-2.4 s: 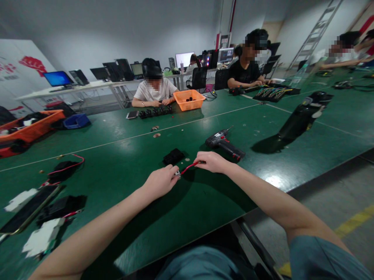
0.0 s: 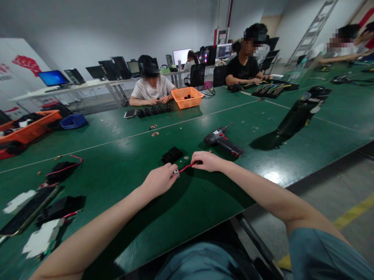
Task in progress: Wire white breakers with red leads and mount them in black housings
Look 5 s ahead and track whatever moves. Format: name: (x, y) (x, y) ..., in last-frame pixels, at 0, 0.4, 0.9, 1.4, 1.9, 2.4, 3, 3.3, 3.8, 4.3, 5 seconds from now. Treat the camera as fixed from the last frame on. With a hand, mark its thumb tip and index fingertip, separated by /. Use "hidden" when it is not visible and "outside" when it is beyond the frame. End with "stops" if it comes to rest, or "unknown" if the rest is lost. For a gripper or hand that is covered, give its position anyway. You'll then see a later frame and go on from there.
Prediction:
black and red cordless drill: (220, 140) (220, 140) (220, 140) (218, 139) (217, 138) (228, 135) (224, 176) (222, 177) (221, 178) (221, 179) (231, 175)
right hand: (193, 167)/(192, 167) (193, 169)/(188, 162) (194, 162)/(190, 156) (218, 147)/(226, 142) (215, 143)/(224, 142) (222, 139)/(222, 141) (219, 187)/(213, 189) (219, 189)/(212, 190) (218, 191)/(213, 192) (218, 191)/(212, 192) (225, 184)/(217, 178)

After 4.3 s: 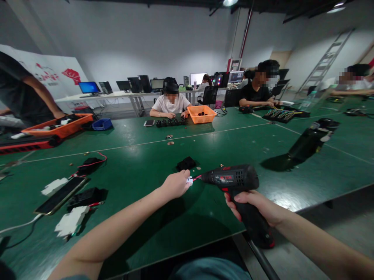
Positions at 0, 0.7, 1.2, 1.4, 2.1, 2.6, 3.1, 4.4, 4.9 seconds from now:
black and red cordless drill: (238, 186) (248, 184) (238, 163) (238, 162) (258, 164) stops
black plastic housing: (186, 164) (186, 164) (186, 164) (186, 164) (186, 164) (195, 164) (218, 152) (212, 162) (215, 163)
right hand: (234, 198)/(227, 200) (240, 192)/(231, 188) (240, 169)/(247, 167) (239, 167)/(247, 166) (202, 159)/(197, 152) (200, 166)/(201, 161) (214, 155)/(214, 145) (210, 168)/(208, 157) (228, 156)/(224, 156)

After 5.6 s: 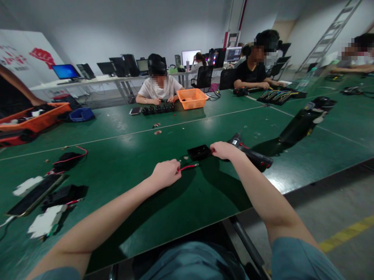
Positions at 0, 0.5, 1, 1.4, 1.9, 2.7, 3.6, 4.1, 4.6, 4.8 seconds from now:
white breaker with red leads: (180, 170) (177, 169) (171, 168) stops
black plastic housing: (199, 152) (199, 152) (196, 153) (199, 154) (200, 153) (198, 159) (195, 161) stops
left hand: (180, 171)/(178, 172) (177, 170)/(175, 171) (172, 168)/(169, 169) stops
right hand: (214, 153)/(213, 153) (213, 144)/(211, 146) (202, 151)/(201, 151) (196, 154)/(203, 157) (198, 160)/(203, 157) (200, 165)/(196, 156) (201, 152)/(198, 147) (206, 148)/(207, 148) (208, 146)/(207, 146) (205, 145)/(206, 145)

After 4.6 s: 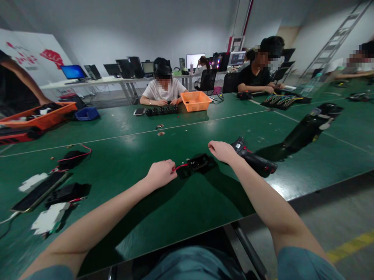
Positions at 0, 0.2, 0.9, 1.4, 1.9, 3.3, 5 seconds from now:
right hand: (211, 148)/(210, 148) (208, 147)/(209, 147) (205, 149)/(204, 147) (196, 162)/(193, 161) (195, 164)/(193, 163) (192, 162)/(195, 164) (250, 166)/(249, 156)

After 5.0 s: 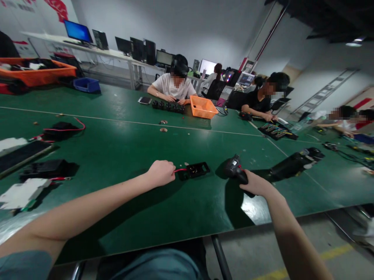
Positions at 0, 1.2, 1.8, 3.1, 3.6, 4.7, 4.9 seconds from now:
black and red cordless drill: (237, 171) (229, 154) (224, 156) (224, 157) (243, 161) (233, 167) (233, 167)
right hand: (242, 184)/(242, 175) (224, 163)/(219, 162) (223, 166)/(214, 164) (223, 167)/(214, 166) (245, 168)/(233, 178) (230, 175)/(225, 188) (231, 175)/(224, 187)

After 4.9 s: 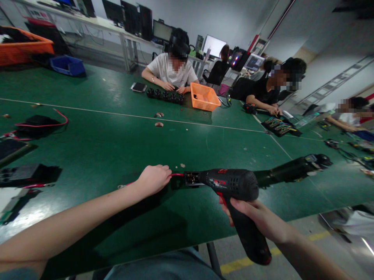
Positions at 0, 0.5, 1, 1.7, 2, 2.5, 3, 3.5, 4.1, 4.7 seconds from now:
black and red cordless drill: (235, 193) (234, 192) (234, 190) (234, 190) (233, 189) (233, 188) (234, 189) (235, 191) (240, 190) (229, 166)
right hand: (231, 199)/(222, 206) (229, 198)/(221, 205) (229, 195)/(221, 204) (228, 193)/(220, 202) (227, 192)/(220, 201) (227, 192)/(220, 201) (228, 193)/(219, 199) (228, 196)/(219, 200) (235, 194)/(222, 198) (228, 175)/(232, 173)

